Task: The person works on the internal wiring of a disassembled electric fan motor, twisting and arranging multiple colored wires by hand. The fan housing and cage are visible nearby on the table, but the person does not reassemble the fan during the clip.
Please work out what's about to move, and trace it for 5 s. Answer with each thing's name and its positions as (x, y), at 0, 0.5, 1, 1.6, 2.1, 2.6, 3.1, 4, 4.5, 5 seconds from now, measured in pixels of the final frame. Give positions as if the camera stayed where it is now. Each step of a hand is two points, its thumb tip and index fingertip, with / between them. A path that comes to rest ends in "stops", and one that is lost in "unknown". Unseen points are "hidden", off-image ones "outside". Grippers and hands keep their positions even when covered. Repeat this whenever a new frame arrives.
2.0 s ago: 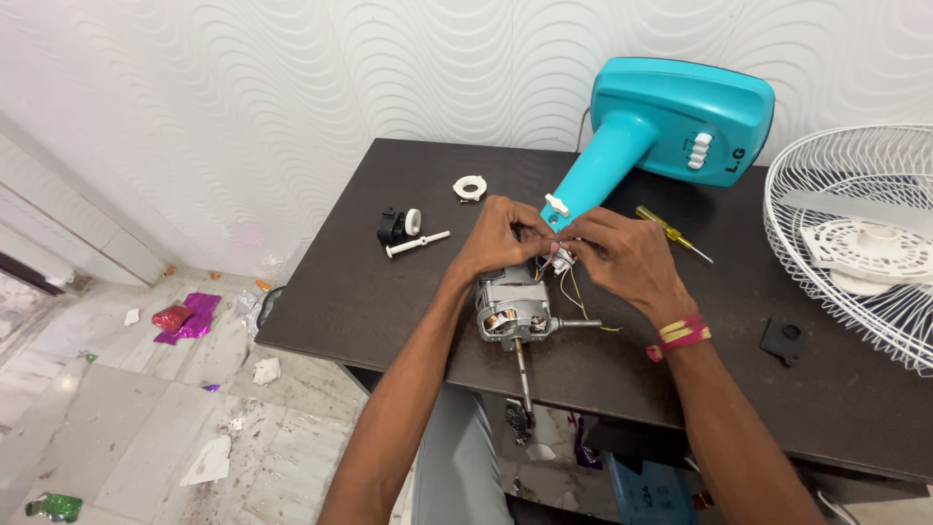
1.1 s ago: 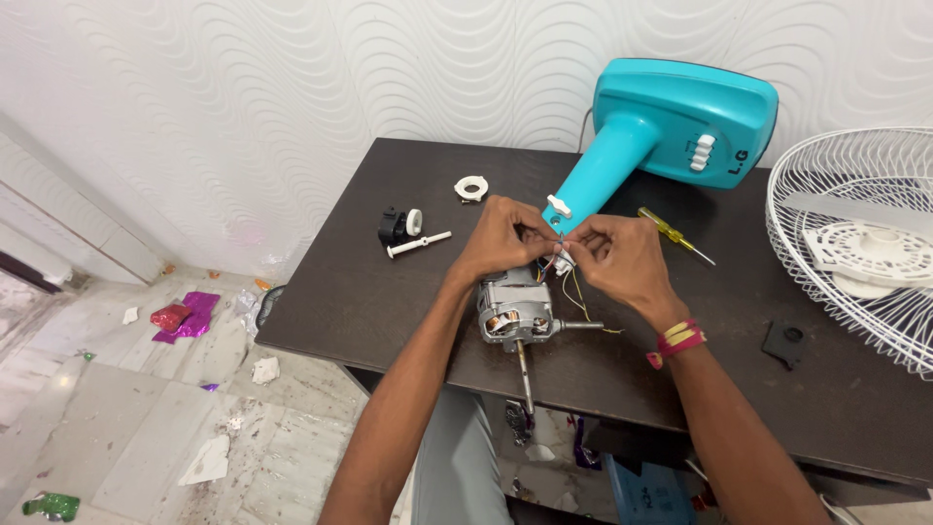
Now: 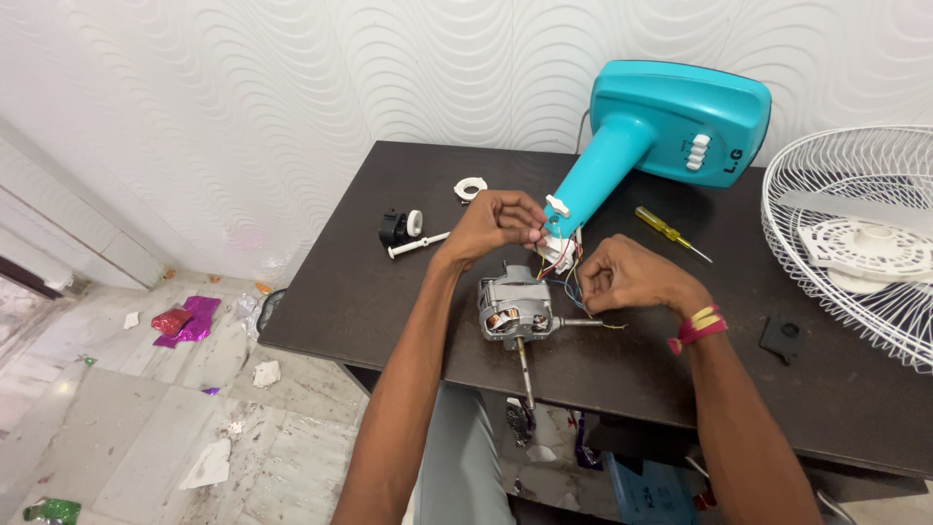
left hand: (539, 234)/(543, 219) (543, 228)/(546, 219) (542, 226)/(544, 221) (541, 224)/(543, 219) (535, 240)/(538, 227) (536, 245)/(537, 234) (557, 217)/(558, 216) (561, 233)/(562, 231) (555, 241)/(564, 218) (551, 221)/(554, 218)
right hand: (592, 308)/(596, 307) (593, 282)/(586, 280) (624, 333)/(612, 303) (637, 213)/(646, 203) (617, 204)/(617, 190) (607, 199)/(611, 194) (599, 206)/(598, 200) (571, 226)/(572, 217) (569, 254)/(567, 243) (611, 207)/(604, 200)

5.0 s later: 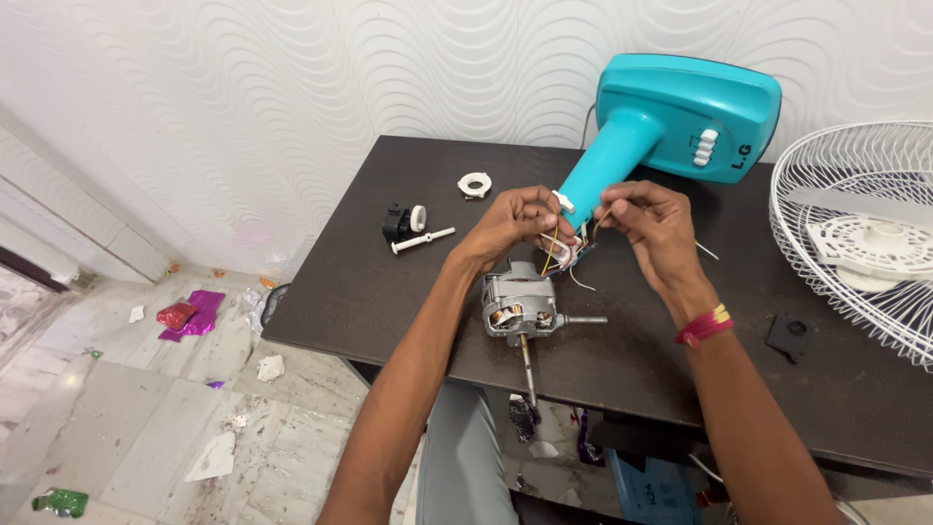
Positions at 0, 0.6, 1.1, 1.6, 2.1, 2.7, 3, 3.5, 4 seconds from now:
left hand: (556, 217)/(559, 214) (562, 217)/(565, 218) (564, 218)/(567, 224) (565, 222)/(564, 230) (568, 225)/(570, 229) (566, 221)/(574, 230) (563, 223)/(565, 235) stops
right hand: (616, 204)/(610, 196) (577, 220)/(593, 206) (577, 223)/(581, 198) (575, 225)/(581, 191) (584, 216)/(588, 195) (574, 234)/(572, 213) (575, 227)/(575, 214) (597, 204)/(587, 210) (571, 233)/(570, 211)

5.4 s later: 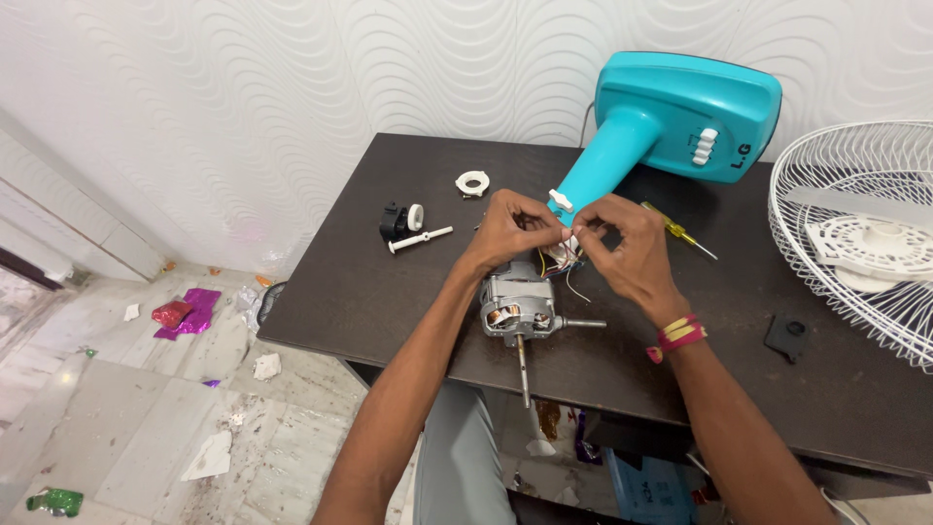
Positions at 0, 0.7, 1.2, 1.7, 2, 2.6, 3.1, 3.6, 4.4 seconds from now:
right hand: (582, 228)/(583, 226) (581, 217)/(580, 210) (588, 213)/(587, 207) (578, 224)/(577, 218) (580, 225)/(579, 221) (582, 231)/(571, 247) (574, 229)/(575, 220) stops

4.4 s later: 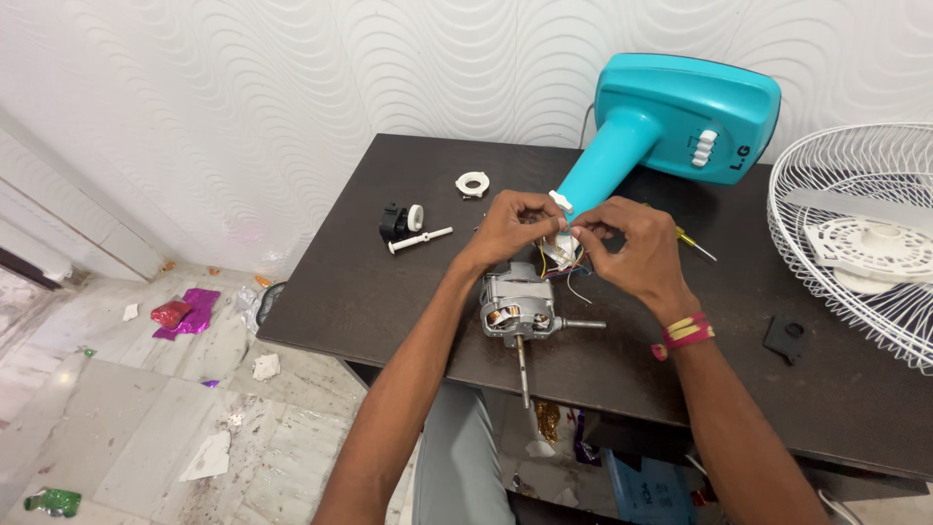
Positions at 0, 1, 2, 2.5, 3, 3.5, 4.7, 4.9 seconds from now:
right hand: (575, 229)/(579, 222) (577, 219)/(585, 219) (577, 227)/(576, 214) (571, 229)/(575, 215) (573, 226)/(580, 226) (591, 209)/(587, 216) (590, 212)/(593, 211) (575, 231)/(580, 218)

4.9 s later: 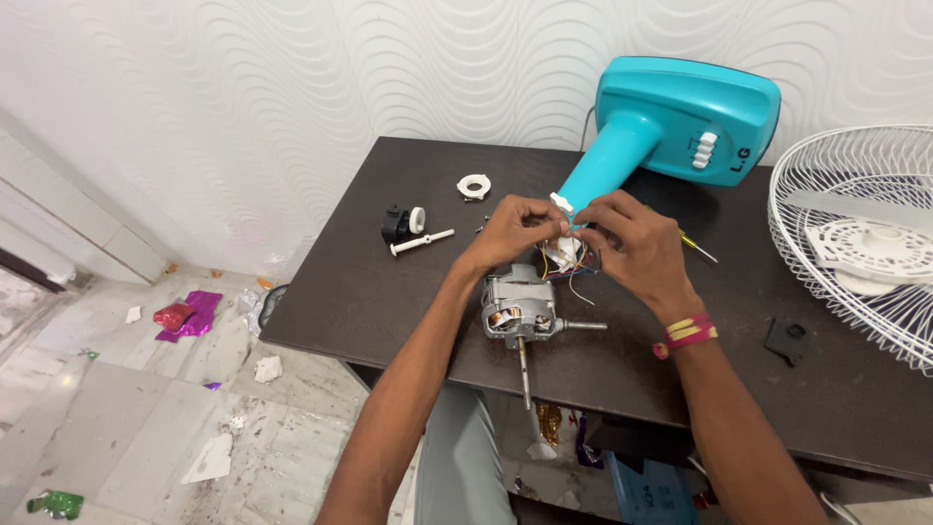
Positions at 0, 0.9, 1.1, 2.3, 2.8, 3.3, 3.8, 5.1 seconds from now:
left hand: (565, 226)/(569, 229) (566, 228)/(566, 230) (563, 225)/(564, 230) (564, 229)/(567, 229) (568, 229)/(567, 231) (570, 234)/(569, 230) (556, 203)/(563, 220) (548, 203)/(556, 213)
right hand: (577, 232)/(581, 219) (582, 212)/(578, 240) (587, 217)/(589, 208) (588, 220)/(585, 216) (578, 226)/(582, 219) (583, 225)/(582, 249) (611, 264)/(594, 269) (593, 294)/(600, 289)

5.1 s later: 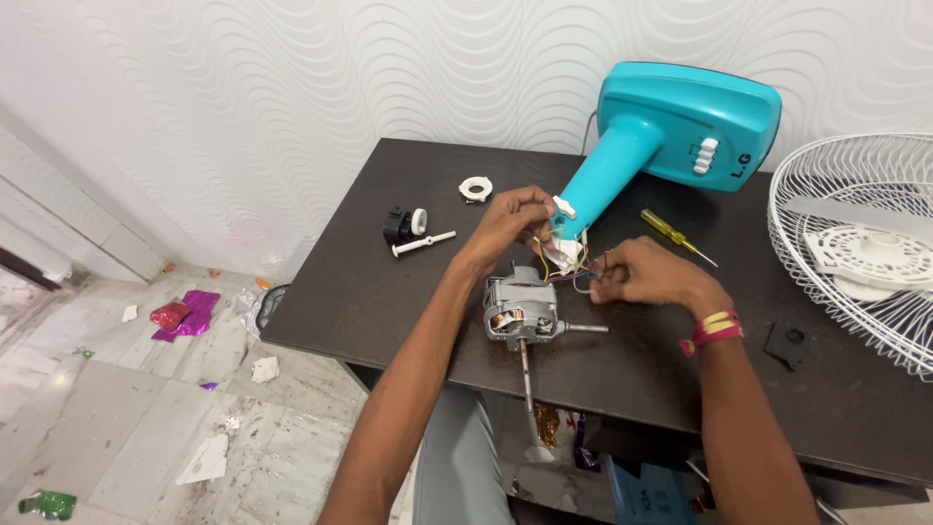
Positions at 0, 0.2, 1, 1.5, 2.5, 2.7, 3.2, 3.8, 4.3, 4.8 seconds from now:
left hand: (548, 206)/(555, 216) (559, 212)/(560, 221) (561, 217)/(570, 208) (560, 221)/(570, 219) (561, 221)/(567, 217) (562, 222)/(567, 219) (563, 222)/(568, 215) (563, 224)/(567, 220) (564, 228)/(565, 220) (567, 236)/(560, 230)
right hand: (592, 297)/(599, 291) (611, 257)/(603, 253) (601, 213)/(598, 213) (597, 221)/(590, 210) (584, 231)/(579, 230) (583, 227)/(573, 226) (581, 225)/(573, 234) (575, 226)/(570, 231) (574, 229)/(576, 216) (577, 234)/(580, 228)

